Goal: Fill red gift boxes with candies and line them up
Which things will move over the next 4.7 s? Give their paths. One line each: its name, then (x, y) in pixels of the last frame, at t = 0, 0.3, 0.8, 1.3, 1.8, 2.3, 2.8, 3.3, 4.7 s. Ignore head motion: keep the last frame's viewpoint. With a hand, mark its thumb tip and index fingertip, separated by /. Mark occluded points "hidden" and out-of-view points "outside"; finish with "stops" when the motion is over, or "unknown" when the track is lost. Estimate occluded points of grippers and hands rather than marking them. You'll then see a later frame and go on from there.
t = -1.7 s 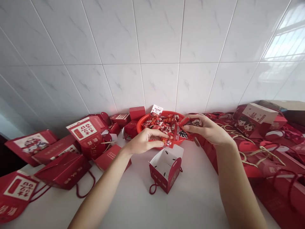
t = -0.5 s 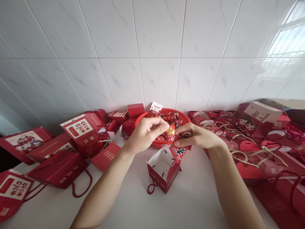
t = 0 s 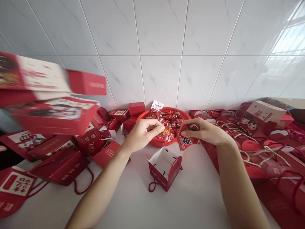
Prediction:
red and gold wrapped candy: (165, 133) (162, 168) hidden hidden hidden hidden hidden hidden hidden
bunch of red candy packets: (187, 135) (182, 136) (172, 137) (169, 142) (165, 167) (165, 167) hidden hidden hidden
left hand: (166, 127)/(163, 135) (165, 148)/(164, 153) (154, 168)/(158, 152) (151, 169)/(157, 149) (151, 171)/(160, 149) (155, 167)/(163, 142) (162, 159)/(169, 140) (170, 160)/(166, 159) (161, 144)/(166, 134)
right hand: (179, 134)/(179, 133) (173, 135)/(176, 137) (159, 145)/(162, 146) (161, 136)/(165, 136) (163, 144)/(165, 145) (173, 179)/(175, 146) (177, 171)/(171, 158) (174, 164)/(175, 154) (167, 160)/(171, 162)

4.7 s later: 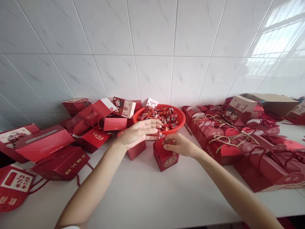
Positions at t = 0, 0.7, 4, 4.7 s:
small red gift box with round gold emblem: (166, 154) (173, 154) (266, 116) (266, 116)
left hand: (158, 131)/(162, 125) (174, 145)/(170, 133) (155, 133)/(156, 132) (134, 132)/(133, 130)
right hand: (163, 146)/(167, 148) (169, 139)/(172, 142) (244, 83)/(245, 80) (146, 135)/(149, 135)

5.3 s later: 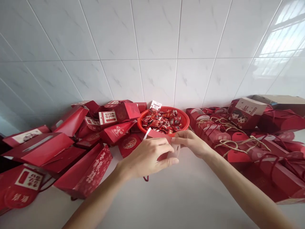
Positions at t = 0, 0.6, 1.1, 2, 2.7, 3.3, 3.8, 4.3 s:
red gift box with white double-happiness label: (160, 149) (164, 159) (166, 161) (166, 159) stops
left hand: (176, 158)/(171, 158) (160, 167)/(171, 145) (159, 176)/(171, 147) (155, 160)/(168, 144) (164, 129)/(167, 126) (165, 123)/(167, 122) (168, 129)/(170, 124) (168, 121)/(170, 122)
right hand: (170, 140)/(177, 144) (176, 148)/(176, 143) (179, 156)/(172, 141) (175, 119)/(172, 120) (166, 129)/(168, 125) (180, 105)/(181, 111) (182, 107)/(182, 109) (181, 108)/(181, 109)

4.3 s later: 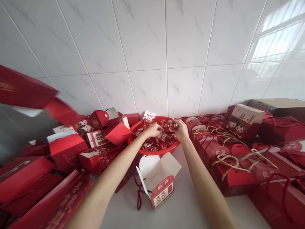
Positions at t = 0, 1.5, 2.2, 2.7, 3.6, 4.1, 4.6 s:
left hand: (161, 134)/(164, 134) (167, 125)/(165, 122) (163, 126)/(162, 126) (157, 133)/(161, 132) (164, 122)/(163, 122) (166, 122)/(163, 118) (167, 119)/(166, 119)
right hand: (173, 120)/(174, 121) (180, 116)/(181, 118) (178, 116)/(178, 118) (178, 116)/(178, 118) (176, 117)/(177, 118) (174, 117)/(174, 119) (180, 117)/(181, 119)

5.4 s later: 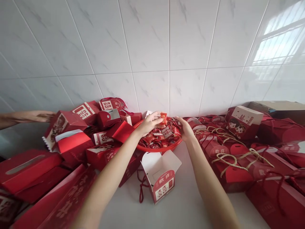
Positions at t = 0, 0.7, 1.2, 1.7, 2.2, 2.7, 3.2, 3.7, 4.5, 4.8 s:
red gift box with white double-happiness label: (160, 176) (160, 178) (162, 181) (163, 183) (163, 184) (161, 186) (162, 188) (162, 180) (166, 176) (170, 178)
handful of red wrapped candies: (178, 125) (162, 153) (159, 157) (159, 185) (159, 185) hidden hidden hidden hidden hidden
left hand: (165, 119)/(165, 115) (149, 165)/(149, 161) (146, 174)/(150, 164) (145, 179)/(151, 166) (152, 184)/(153, 168) (152, 181)/(159, 167) (158, 174)/(157, 173) (154, 182)/(162, 169) (147, 156)/(153, 143) (165, 177)/(166, 159)
right hand: (174, 116)/(173, 118) (152, 143)/(158, 147) (154, 159)/(158, 163) (157, 155)/(154, 156) (172, 172)/(168, 159) (165, 185)/(163, 185) (161, 176)/(168, 171) (170, 161)/(164, 167) (170, 188)/(164, 161) (176, 183)/(164, 161)

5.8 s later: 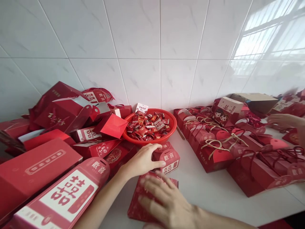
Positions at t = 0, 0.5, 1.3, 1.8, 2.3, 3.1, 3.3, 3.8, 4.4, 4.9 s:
red gift box with white double-happiness label: (166, 158) (174, 158) (274, 113) (254, 115) (257, 121) (257, 121) (257, 121) (257, 121) hidden hidden
red floral gift box: (152, 198) (155, 200) (158, 200) (159, 197) (161, 194) (168, 153) (168, 159) (158, 171) (160, 177) (160, 177)
left hand: (165, 163)/(163, 147) (174, 160)/(174, 149) outside/(174, 178) outside/(174, 182) (163, 222)/(177, 174) (176, 169)/(162, 132) (168, 151)/(159, 133) (154, 145)/(153, 148) (160, 153)/(161, 152) (146, 126)/(147, 128)
right hand: (146, 216)/(140, 194) (171, 162)/(173, 144) (265, 108)/(275, 100) (243, 114)/(249, 106) (246, 111)/(256, 103) (173, 146)/(177, 147) (175, 140)/(178, 149) (158, 120)/(159, 126) (145, 130)/(148, 125) (147, 136)/(149, 131)

